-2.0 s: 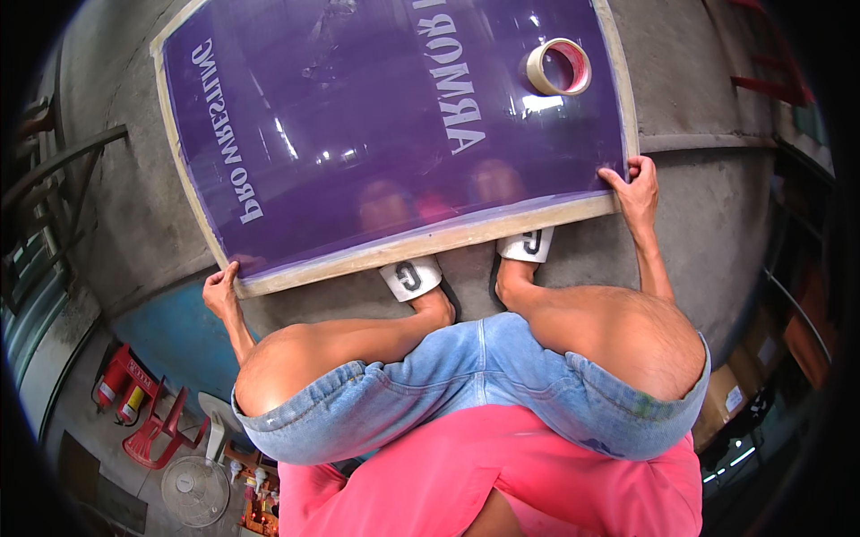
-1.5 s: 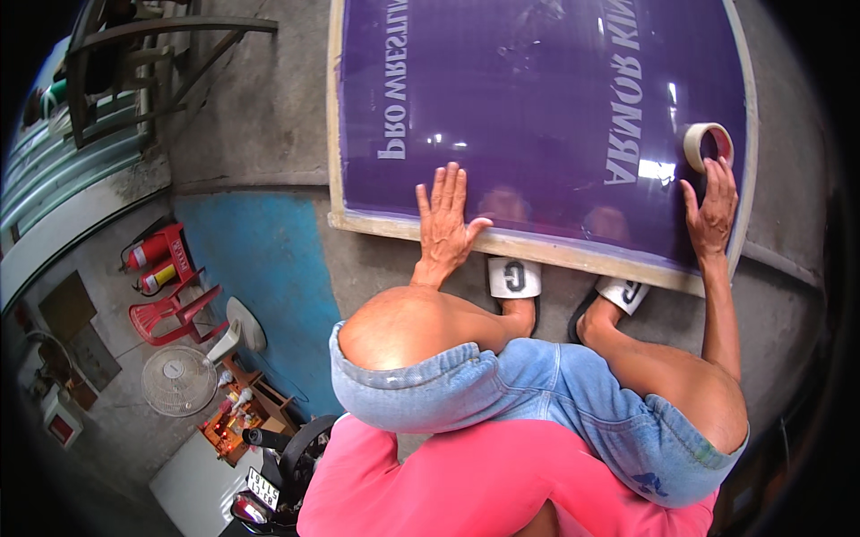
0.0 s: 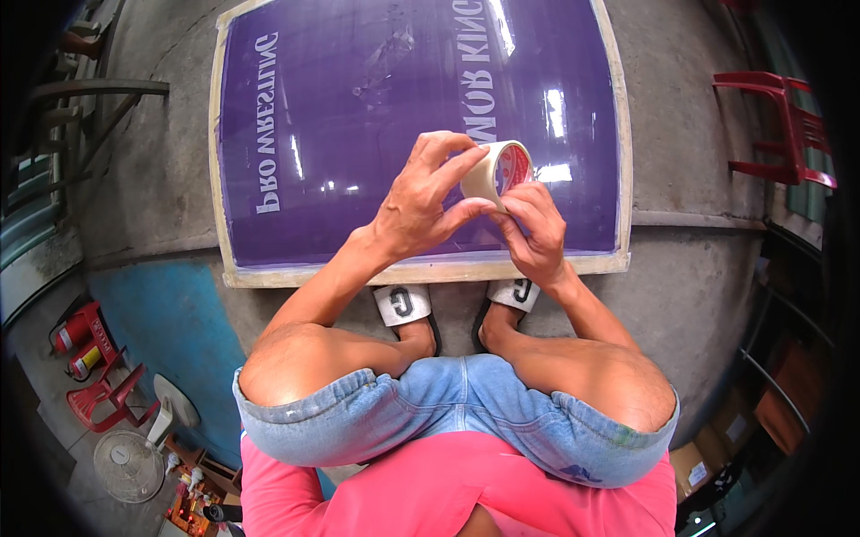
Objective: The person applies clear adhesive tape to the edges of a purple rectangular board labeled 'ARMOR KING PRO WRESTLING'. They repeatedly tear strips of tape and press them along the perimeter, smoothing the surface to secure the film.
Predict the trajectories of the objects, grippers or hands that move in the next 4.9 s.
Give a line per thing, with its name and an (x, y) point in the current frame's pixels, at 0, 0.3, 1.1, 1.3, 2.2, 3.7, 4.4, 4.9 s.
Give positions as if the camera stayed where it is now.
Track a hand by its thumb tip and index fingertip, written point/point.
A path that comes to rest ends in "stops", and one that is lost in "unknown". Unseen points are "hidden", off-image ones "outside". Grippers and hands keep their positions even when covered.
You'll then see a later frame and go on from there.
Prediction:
roll of clear tape: (496, 175) (484, 168) (445, 236) (563, 265) (641, 248) (595, 146) stops
strip of clear tape: hidden hidden (432, 218) (398, 269) (437, 267) (429, 500) (428, 270) (425, 272)
left hand: (488, 207)/(488, 148) (463, 187)/(468, 159) (403, 208)/(398, 214) (250, 255)/(249, 258) (213, 265)/(214, 269) (145, 299)/(155, 298) (203, 251)/(203, 255) (229, 265)/(227, 266)
right hand: (496, 214)/(501, 202) (484, 206)/(490, 196) (459, 256)/(466, 237) (573, 282)/(579, 257) (634, 249)/(642, 249) (635, 320)/(648, 219) (628, 231)/(628, 236) (629, 246)/(627, 248)

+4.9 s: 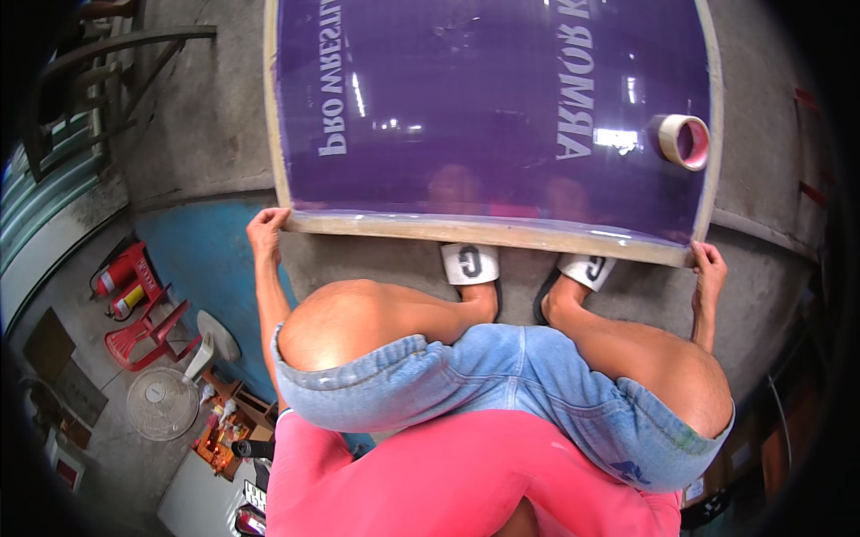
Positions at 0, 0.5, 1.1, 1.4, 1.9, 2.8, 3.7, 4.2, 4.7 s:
purple wood-framed screen board: (493, 83) (493, 83) (493, 83) (493, 83) (493, 83) (493, 83) (493, 83) outside outside
roll of clear tape: (684, 141) (684, 141) (684, 141) (684, 141) (684, 141) (684, 141) (726, 208) (740, 253) (629, 227)
left hand: (287, 209)/(284, 210) (290, 206)/(286, 208) (291, 213)/(270, 216) (475, 262)/(457, 195) (296, 204)/(266, 214) (375, 190)/(320, 172) (366, 205)/(380, 203) (350, 44)/(349, 44) (506, 172)/(524, 160)
right hand: (696, 243)/(694, 244) (693, 246)/(693, 248) (686, 245)/(701, 241) (561, 276)/(581, 218) (651, 254)/(694, 225) (665, 206)/(698, 182) (733, 216)/(725, 205) (750, 259)/(737, 235) (652, 240)/(630, 213)

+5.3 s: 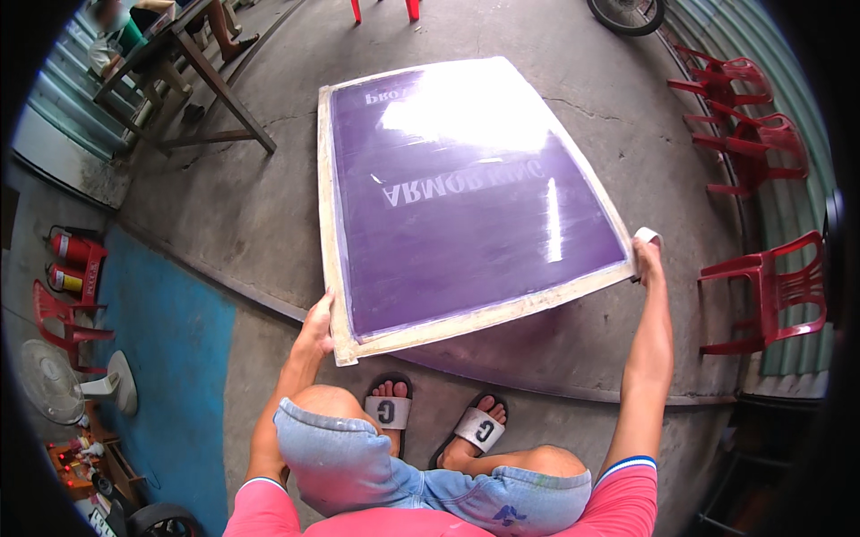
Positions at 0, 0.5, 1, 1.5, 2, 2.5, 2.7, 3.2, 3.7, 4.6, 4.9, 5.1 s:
purple wood-framed screen board: (460, 195) (495, 213) (545, 242) (502, 233) (485, 204) (478, 284) (470, 291) (472, 300) stops
roll of clear tape: (648, 240) (634, 379) (548, 437) (521, 403) (629, 304) (574, 442) (545, 458) (602, 389) (497, 293) (407, 374) (431, 409) (584, 407)
strip of clear tape: hidden hidden hidden hidden hidden hidden hidden hidden hidden hidden (388, 381) (430, 374)
left hand: (331, 286)/(352, 289) (334, 257)/(330, 288) (395, 169)/(366, 159) (403, 347)/(415, 345) (325, 262)/(342, 278) (294, 302)/(296, 328) (286, 299)/(288, 323) (298, 429)/(303, 435) (303, 418)/(318, 416) (389, 368)/(391, 367) (349, 353)/(351, 353) (271, 315)/(271, 316)
right hand: (633, 237)/(629, 240) (622, 376)/(613, 373) (530, 434)/(533, 426) (506, 411)/(495, 404) (640, 295)/(636, 282) (589, 443)/(590, 428) (562, 460)/(559, 446) (591, 398)/(590, 392) (486, 323)/(497, 314) (409, 389)/(420, 391) (436, 419)/(440, 395) (582, 414)/(598, 399)

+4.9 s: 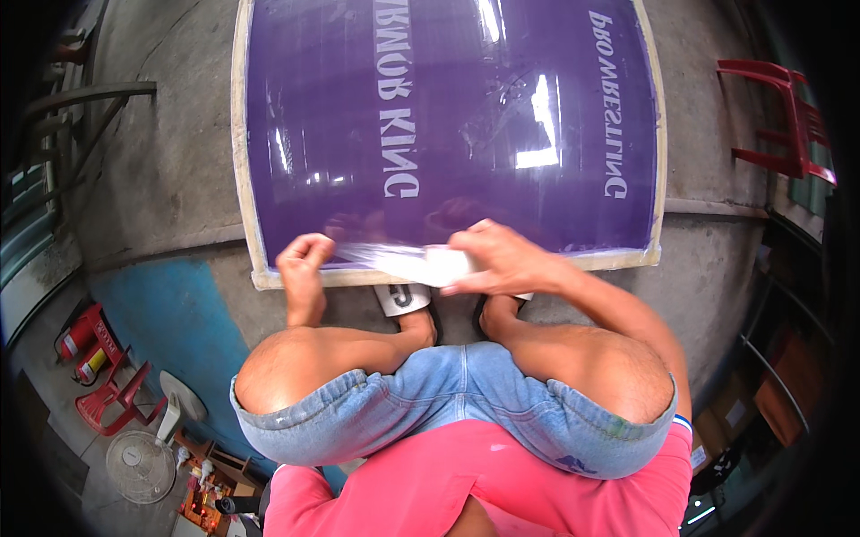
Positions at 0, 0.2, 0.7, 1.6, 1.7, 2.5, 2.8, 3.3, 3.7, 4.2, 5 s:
roll of clear tape: (447, 266) (627, 221) (668, 197) (760, 460) (760, 458) (576, 104) stops
strip of clear tape: (380, 258) (428, 228) (475, 215) (422, 481) (418, 480) (349, 461) (322, 437) (478, 222) (474, 221) (456, 217) (468, 220)
left hand: (326, 241)/(328, 240) (236, 243)/(237, 243) (241, 242)/(242, 243) (139, 255)/(145, 254) (138, 253)/(144, 252) (133, 257)/(139, 259) (133, 227)/(134, 227) (227, 228)/(230, 230) (258, 235)/(256, 241) (264, 231)/(261, 235) (263, 224)/(260, 229)
right hand: (453, 292)/(450, 252) (632, 239)/(646, 216) (675, 196)/(682, 194) unknown

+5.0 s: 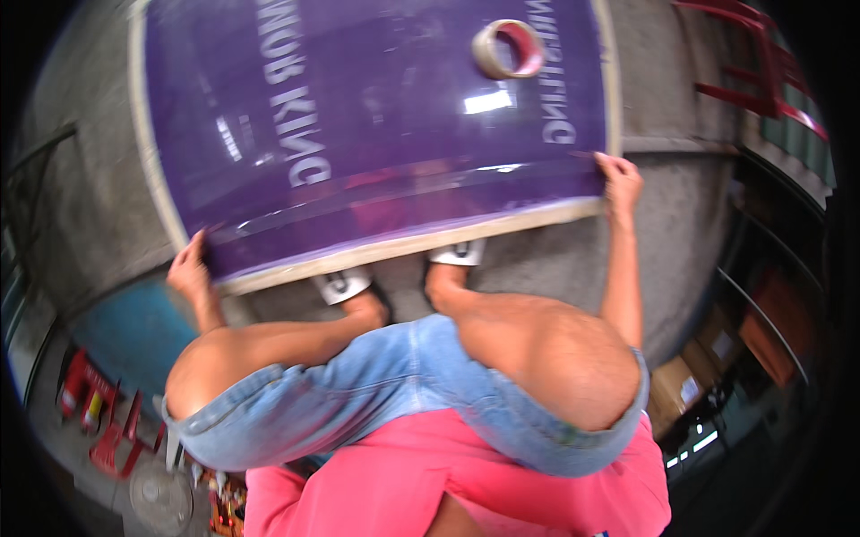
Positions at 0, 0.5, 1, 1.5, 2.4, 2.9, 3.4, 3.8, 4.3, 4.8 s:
strip of clear tape: (400, 191) (404, 181) (389, 184) (388, 186) (386, 185) (363, 199) (380, 260) (397, 190) stops
left hand: (201, 230)/(201, 235) (197, 233)/(197, 240) (203, 231)/(202, 238) (203, 229)/(203, 236) (202, 233)/(200, 238) (161, 278)/(159, 282) (103, 416)/(112, 413) (145, 270)/(150, 268) (186, 240)/(188, 243) (194, 236)/(193, 239)

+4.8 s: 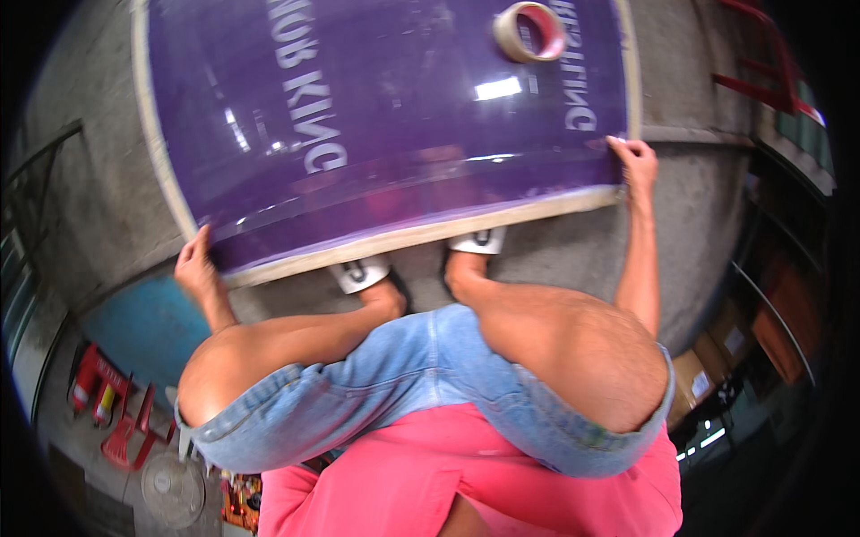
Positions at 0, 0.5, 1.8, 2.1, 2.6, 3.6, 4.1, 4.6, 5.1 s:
roll of clear tape: (529, 32) (529, 32) (529, 32) (529, 32) (529, 32) (529, 32) (538, 25) (410, 175) (665, 152)
strip of clear tape: (410, 175) (400, 172) (400, 172) (400, 173) (401, 173) (434, 178) (405, 186) hidden hidden
left hand: (204, 229)/(203, 232) (210, 226)/(209, 232) (211, 223)/(211, 228) (212, 223)/(211, 228) (215, 221)/(213, 233) (216, 217)/(211, 238) (225, 232)/(192, 251) (337, 233)/(291, 186) (200, 246)/(177, 248)
right hand: (610, 137)/(618, 146) (616, 137)/(623, 146) (617, 137)/(623, 146) (616, 137)/(623, 146) (616, 137)/(623, 145) (632, 151)/(664, 142) (524, 57)/(541, 51) (427, 204)/(422, 200) (648, 157)/(654, 161)

